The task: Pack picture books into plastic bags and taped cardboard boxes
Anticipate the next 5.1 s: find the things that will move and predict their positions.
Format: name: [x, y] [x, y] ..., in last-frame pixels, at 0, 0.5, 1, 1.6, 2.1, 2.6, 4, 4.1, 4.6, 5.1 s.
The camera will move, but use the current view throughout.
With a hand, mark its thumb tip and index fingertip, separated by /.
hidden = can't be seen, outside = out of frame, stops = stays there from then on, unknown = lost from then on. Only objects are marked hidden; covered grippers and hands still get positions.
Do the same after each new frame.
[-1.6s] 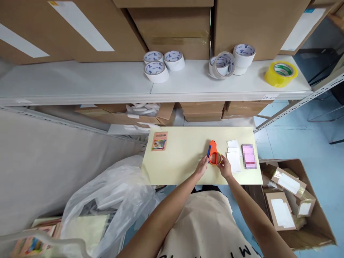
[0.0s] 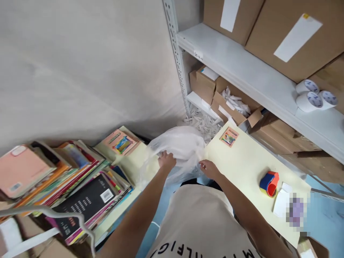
small pink picture book: [230, 136] [230, 136] [230, 136] [230, 136] [230, 136] [230, 136] [230, 136] [230, 136] [229, 136] [239, 135]
white translucent wrapping sleeve: hidden hidden [178, 163] [175, 151] [200, 160] [235, 158] [229, 166] stops
left hand: [176, 159]/[175, 156] [171, 155]/[172, 154] [175, 168]/[177, 160] [168, 156]/[167, 144] [204, 191]/[207, 169] [209, 150]/[209, 143] [219, 173]/[219, 157] [219, 173]/[219, 157] [224, 138]/[221, 135] [234, 136]/[233, 134]
right hand: [201, 168]/[197, 165] [194, 165]/[191, 161] [178, 166]/[175, 158] [197, 141]/[203, 137] [206, 156]/[209, 150] [261, 165]/[257, 155] [235, 182]/[241, 169] [235, 180]/[241, 169] [232, 143]/[231, 141] [242, 142]/[242, 141]

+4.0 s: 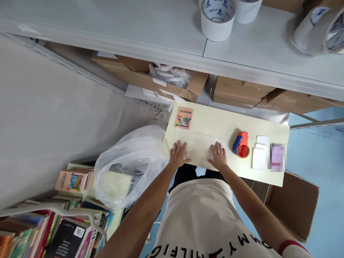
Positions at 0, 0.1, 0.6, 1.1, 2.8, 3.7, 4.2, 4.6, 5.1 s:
small pink picture book: [183, 118] [183, 118] [182, 118] [186, 114] [210, 152] [210, 150] [208, 146] [210, 150] [211, 151]
white translucent wrapping sleeve: [199, 148] [198, 148] [194, 149] [194, 149] [194, 149] [200, 149] [204, 144] [205, 148] [207, 145]
left hand: [190, 160]/[186, 144] [190, 160]/[184, 144] [178, 123]/[177, 120] [179, 119]/[181, 116] [203, 161]/[208, 152] [208, 153]/[214, 154] [205, 150]/[204, 146] [207, 149]/[207, 149] [208, 149]/[211, 152]
right hand: [209, 160]/[212, 146] [208, 159]/[211, 145] [185, 126]/[188, 123] [192, 121]/[196, 118] [213, 156]/[217, 155] [209, 158]/[210, 151] [204, 157]/[206, 147] [213, 162]/[218, 154] [211, 161]/[213, 150]

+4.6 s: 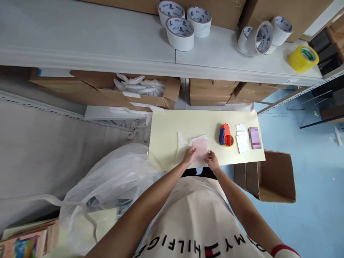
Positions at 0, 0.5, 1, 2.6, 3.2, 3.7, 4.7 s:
small pink picture book: [199, 148] [201, 148] [191, 150] [162, 123] [164, 126] stops
white translucent wrapping sleeve: [194, 148] [195, 144] [190, 149] [162, 122] [164, 125] stops
left hand: [197, 148]/[196, 149] [198, 147]/[201, 150] [185, 152]/[187, 155] [158, 134]/[156, 131] [172, 169]/[170, 166] [164, 247]/[163, 236] outside
right hand: [205, 159]/[208, 151] [203, 158]/[202, 148] [194, 162]/[195, 154] [173, 139]/[174, 129] [193, 163]/[191, 157] [170, 206]/[169, 200] outside

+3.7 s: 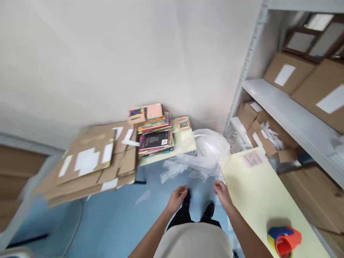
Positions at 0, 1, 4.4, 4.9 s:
small cardboard box with white labels: hidden [92, 190] [269, 191] [263, 194]
left hand: [189, 190]/[188, 187] [85, 193]/[89, 194] [253, 182]/[257, 172] [253, 181]/[254, 176]
right hand: [213, 185]/[213, 183] [101, 186]/[110, 180] unknown

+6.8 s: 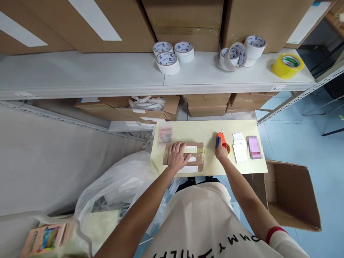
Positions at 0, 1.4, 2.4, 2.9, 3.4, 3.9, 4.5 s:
orange and blue tape dispenser: [221, 142] [198, 153] [195, 155] [194, 153] [215, 148] [221, 150] [224, 151]
left hand: [189, 153]/[186, 144] [169, 150]/[172, 156] unknown
right hand: [213, 148]/[220, 139] [197, 149]/[202, 150] [198, 151]/[203, 151] [197, 151]/[201, 149] [217, 146]/[218, 147] [221, 148]/[222, 148] [222, 147]/[225, 147]

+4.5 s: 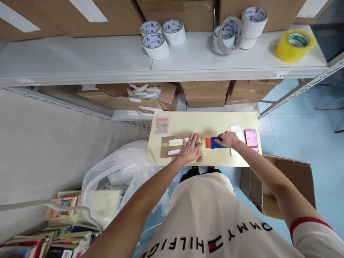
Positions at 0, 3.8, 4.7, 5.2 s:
small cardboard box with white labels: [181, 148] [181, 146] [185, 143] [187, 139]
left hand: [202, 153]/[202, 143] [170, 155]/[168, 141] [176, 155]/[167, 137] [177, 152]/[167, 137]
right hand: [214, 139]/[219, 139] [196, 153]/[201, 151] [195, 141]/[201, 128] [198, 135]/[205, 124]

